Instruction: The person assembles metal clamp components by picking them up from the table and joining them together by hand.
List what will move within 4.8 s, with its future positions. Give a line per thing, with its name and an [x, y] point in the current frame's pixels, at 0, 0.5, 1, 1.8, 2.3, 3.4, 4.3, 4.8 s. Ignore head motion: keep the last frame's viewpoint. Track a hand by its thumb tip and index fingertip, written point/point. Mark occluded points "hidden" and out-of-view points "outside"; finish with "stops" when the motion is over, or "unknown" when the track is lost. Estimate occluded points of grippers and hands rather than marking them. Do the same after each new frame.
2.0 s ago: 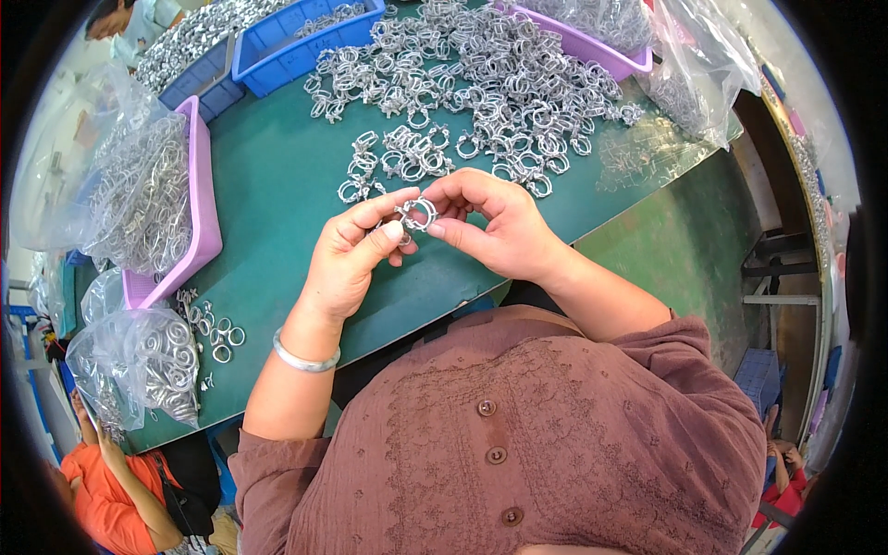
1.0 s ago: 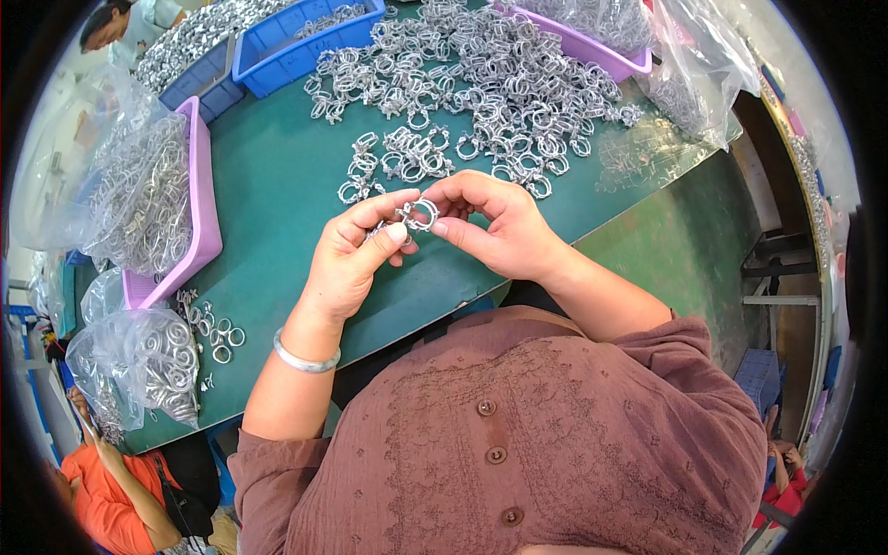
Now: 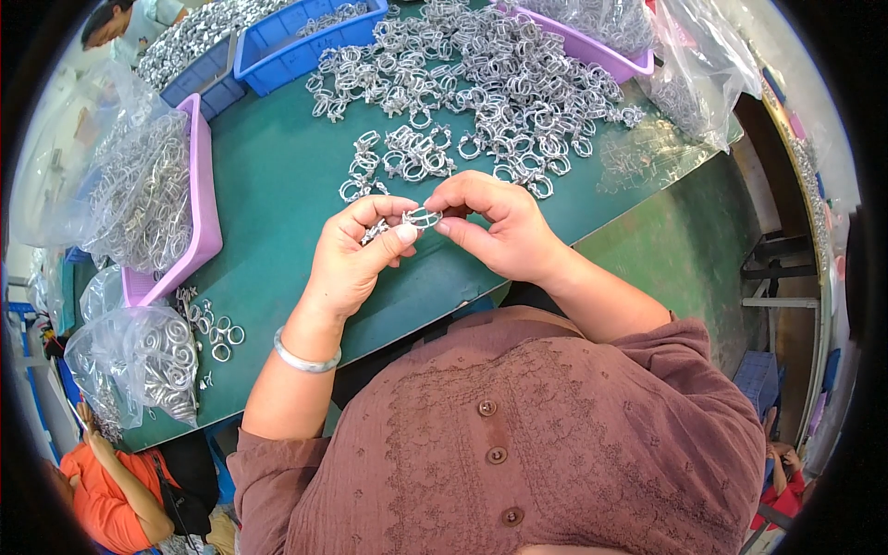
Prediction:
silver wire hose clamp: [422, 218] [422, 218] [422, 218] [253, 117] hidden hidden hidden hidden
small bunch of silver hose clamps: [375, 230] [378, 230] [382, 230] [230, 151] hidden hidden hidden hidden
silver wire hose clamp: [354, 189] [354, 189] [354, 189] [354, 189] [354, 189] [432, 222] [432, 215] [434, 211]
left hand: [410, 230]/[414, 211] [414, 235]/[412, 208] [416, 239]/[411, 206] [233, 152]/[237, 98] unknown

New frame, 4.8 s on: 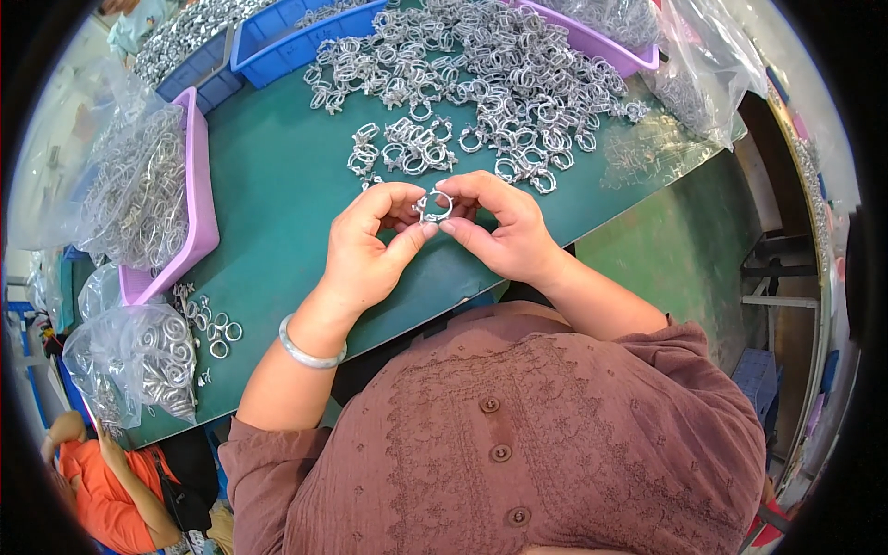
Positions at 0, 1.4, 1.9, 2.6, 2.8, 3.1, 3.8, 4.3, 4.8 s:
left hand: [426, 228]/[422, 197] [423, 225]/[423, 195] [424, 229]/[425, 198] [419, 215]/[423, 199] [423, 223]/[424, 193] [423, 226]/[419, 183] [425, 230]/[417, 178] [422, 229]/[424, 192] [423, 231]/[426, 198]

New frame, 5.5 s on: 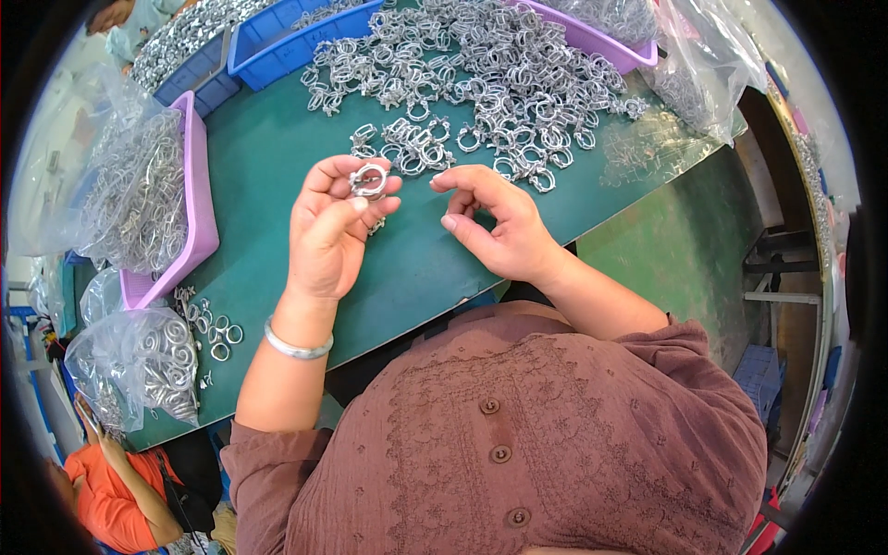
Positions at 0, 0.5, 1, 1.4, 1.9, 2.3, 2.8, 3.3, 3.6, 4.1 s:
silver wire hose clamp: [368, 180] [371, 201] [374, 221] [377, 237] [383, 238] [378, 235] [374, 230] hidden hidden hidden
silver wire hose clamp: [376, 225] [370, 218] [425, 221] [430, 214] stops
left hand: [365, 193]/[364, 160] [373, 231]/[364, 220] [412, 238]/[413, 226] [430, 241]/[412, 216] [427, 231]/[418, 199] [419, 229]/[424, 193] stops
right hand: [452, 219]/[441, 184] [450, 219]/[442, 190] [443, 231]/[428, 203] [448, 226]/[439, 212] [446, 228]/[439, 199] [451, 222]/[446, 185] [448, 221]/[444, 189] [447, 222]/[444, 194] stops

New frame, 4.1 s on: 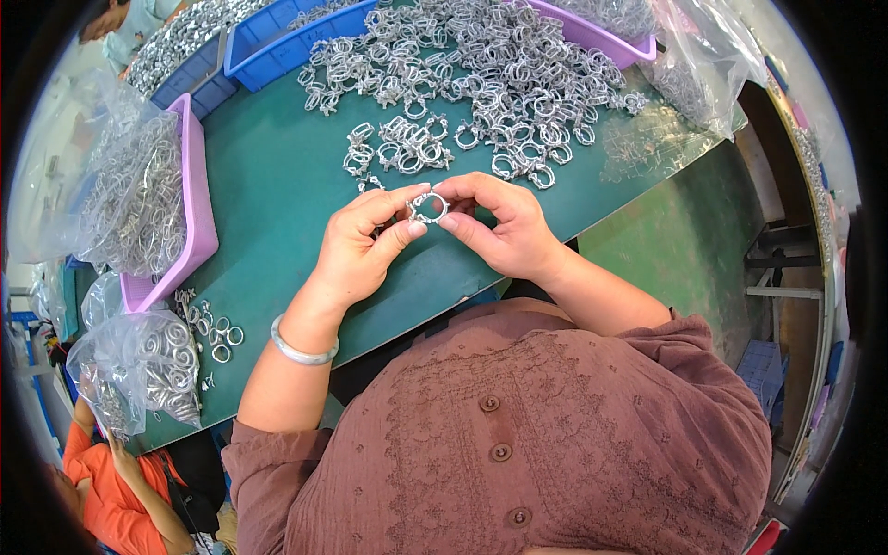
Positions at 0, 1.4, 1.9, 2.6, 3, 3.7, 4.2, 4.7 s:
silver wire hose clamp: [429, 207] [427, 214] [427, 214] [424, 214] [473, 159] hidden hidden hidden
silver wire hose clamp: hidden hidden hidden hidden hidden hidden [435, 155] [411, 184]
left hand: [421, 228]/[425, 189] [425, 233]/[416, 222] [429, 237]/[417, 219] [428, 237]/[414, 216] [410, 232]/[399, 200] [373, 189]/[391, 187] [383, 196]/[395, 192] [388, 196]/[397, 191]
right hand: [448, 219]/[439, 194] [451, 219]/[440, 199] [449, 218]/[440, 200] [449, 217]/[437, 200] [504, 174]/[502, 155] [618, 58]/[617, 32] [442, 157]/[446, 152] [434, 175]/[426, 178]

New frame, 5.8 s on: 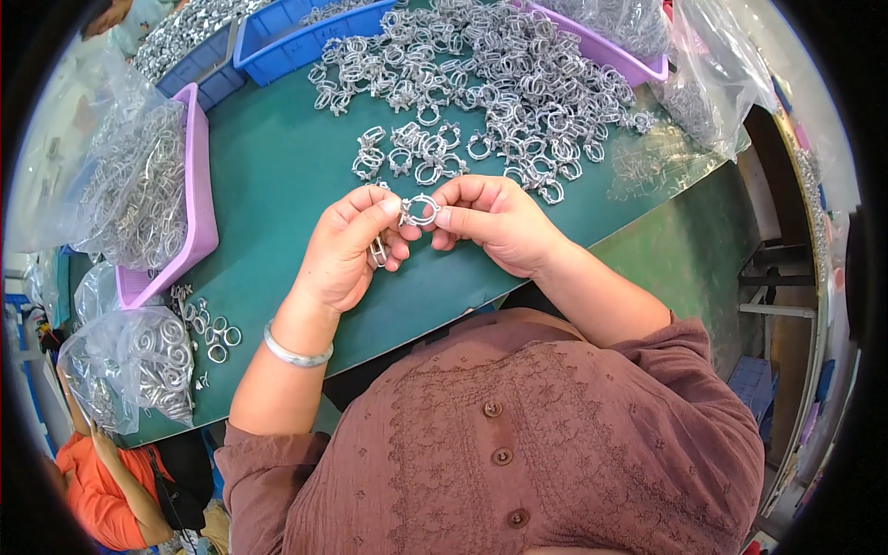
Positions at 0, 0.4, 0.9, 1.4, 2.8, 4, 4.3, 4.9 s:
silver wire hose clamp: [377, 251] [371, 223] [373, 224] [377, 228] [372, 241] [367, 231] stops
silver wire hose clamp: [419, 211] [423, 205] [426, 208] [430, 211] [389, 206] [375, 223] stops
silver wire hose clamp: hidden hidden hidden hidden [435, 141] [419, 210] stops
left hand: [393, 197]/[398, 208] [406, 216]/[403, 189] [413, 223]/[406, 179] [417, 231]/[417, 190] [379, 199]/[391, 189] [409, 216]/[411, 194] [390, 205]/[409, 194] [390, 204]/[406, 199]
right hand: [440, 213]/[427, 211] [443, 211]/[425, 203] [442, 214]/[425, 200] [448, 218]/[431, 192] [455, 153]/[445, 142] [432, 212]/[417, 197] stops

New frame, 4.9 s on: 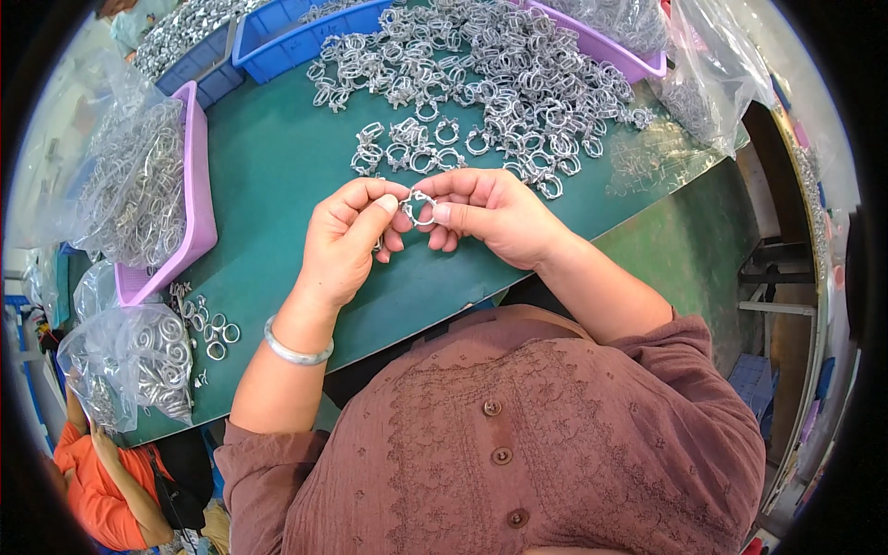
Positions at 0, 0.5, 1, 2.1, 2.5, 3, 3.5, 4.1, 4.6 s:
silver wire hose clamp: [366, 228] [366, 229] [367, 230] [373, 237] [365, 245] [366, 248] [382, 263] [376, 251] [379, 249]
silver wire hose clamp: [374, 217] [373, 216] [374, 219] [379, 225] [374, 232] [375, 235] [389, 253] [383, 241] [384, 240]
silver wire hose clamp: [419, 208] [418, 205] [424, 207] [422, 213] [388, 203] [383, 206] [404, 236] [393, 229] [396, 227]
silver wire hose clamp: [423, 160] [423, 160] [423, 160] [423, 160] [423, 160] [444, 161] [412, 209] [423, 205] [426, 204]
left hand: [389, 199]/[405, 194] [410, 216]/[401, 180] [409, 222]/[410, 181] [416, 229]/[416, 190] [381, 200]/[391, 179] [384, 198]/[397, 179] [402, 203]/[424, 213] [391, 190]/[410, 215] [393, 194]/[416, 204]
right hand: [434, 209]/[413, 196] [434, 221]/[420, 185] [439, 224]/[430, 192] [438, 225]/[428, 194] [460, 173]/[456, 147] [460, 175]/[445, 139] [426, 225]/[401, 181] [435, 223]/[420, 182] [438, 221]/[426, 183]

